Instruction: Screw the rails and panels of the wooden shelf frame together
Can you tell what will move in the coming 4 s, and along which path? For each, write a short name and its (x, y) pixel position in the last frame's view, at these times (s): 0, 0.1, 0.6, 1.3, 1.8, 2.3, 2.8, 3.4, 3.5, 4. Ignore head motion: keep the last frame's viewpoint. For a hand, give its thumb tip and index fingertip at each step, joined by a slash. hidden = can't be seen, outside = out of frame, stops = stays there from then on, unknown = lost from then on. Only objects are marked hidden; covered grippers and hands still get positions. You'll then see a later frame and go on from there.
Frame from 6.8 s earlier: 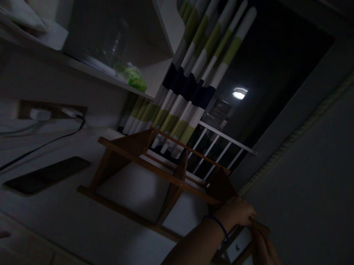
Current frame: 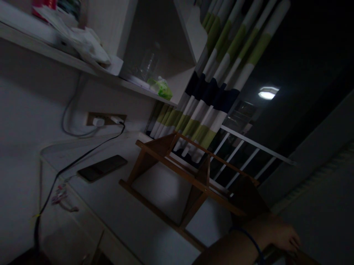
left hand: (300, 255)/(297, 251) (301, 255)/(296, 251) (300, 254)/(298, 250) (296, 246)/(301, 246) (291, 242)/(305, 244) (293, 242)/(306, 244) (295, 243)/(305, 244) (297, 243)/(303, 242) stops

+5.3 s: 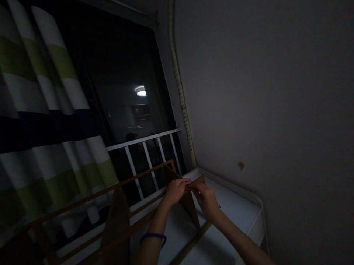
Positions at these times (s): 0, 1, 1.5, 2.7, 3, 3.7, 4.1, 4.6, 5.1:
left hand: (185, 180)/(192, 181) (189, 187)/(193, 182) unknown
right hand: (193, 189)/(189, 188) (192, 184)/(196, 185) (193, 185)/(192, 187) (194, 185)/(199, 184) (194, 185)/(196, 188) unknown

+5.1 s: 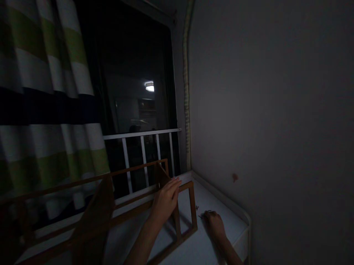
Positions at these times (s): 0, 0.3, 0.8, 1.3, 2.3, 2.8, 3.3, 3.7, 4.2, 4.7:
left hand: (177, 190)/(183, 184) (182, 245)/(187, 246) (171, 251)/(175, 241) (180, 242)/(178, 240) (177, 238)/(178, 241) (178, 238)/(178, 242) (178, 238)/(179, 241) (179, 237)/(179, 239) (179, 237)/(177, 237) (175, 245)/(166, 232)
right hand: (206, 216)/(203, 217) (207, 218)/(205, 220) (210, 221)/(207, 222) (210, 221)/(207, 221) (187, 241)/(184, 245) (186, 242)/(181, 245) (187, 243)/(181, 246) (187, 244)/(181, 246) (188, 243)/(184, 246) (188, 247)/(182, 246)

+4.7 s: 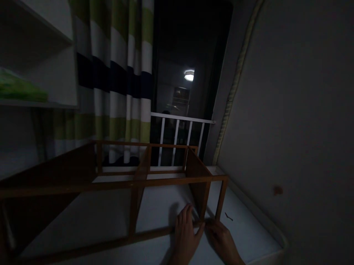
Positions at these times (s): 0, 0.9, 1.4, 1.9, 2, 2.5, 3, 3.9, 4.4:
left hand: (199, 223)/(192, 208) (180, 251)/(189, 241) (128, 200)/(132, 182) (132, 192)/(139, 184) (133, 192)/(138, 184) (134, 193)/(139, 184) (135, 194)/(137, 185) (135, 191)/(138, 185) (134, 193)/(138, 187)
right hand: (209, 230)/(204, 227) (212, 237)/(208, 233) (212, 238)/(209, 233) (213, 238)/(210, 234) (213, 238)/(210, 233) (213, 240)/(210, 235) (214, 243)/(212, 236) (132, 199)/(125, 197) (131, 197)/(124, 194)

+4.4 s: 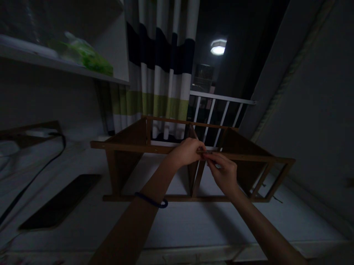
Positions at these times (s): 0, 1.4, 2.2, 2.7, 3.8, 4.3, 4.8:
small metal hex key: (207, 153) (212, 162) (209, 163) (209, 161) (209, 160) (207, 161) (204, 161)
right hand: (207, 161)/(204, 157) (213, 167)/(216, 163) (209, 167)/(209, 167) (209, 165)/(208, 166) (210, 163)/(209, 165) (207, 164)/(207, 166) (205, 165)/(207, 163)

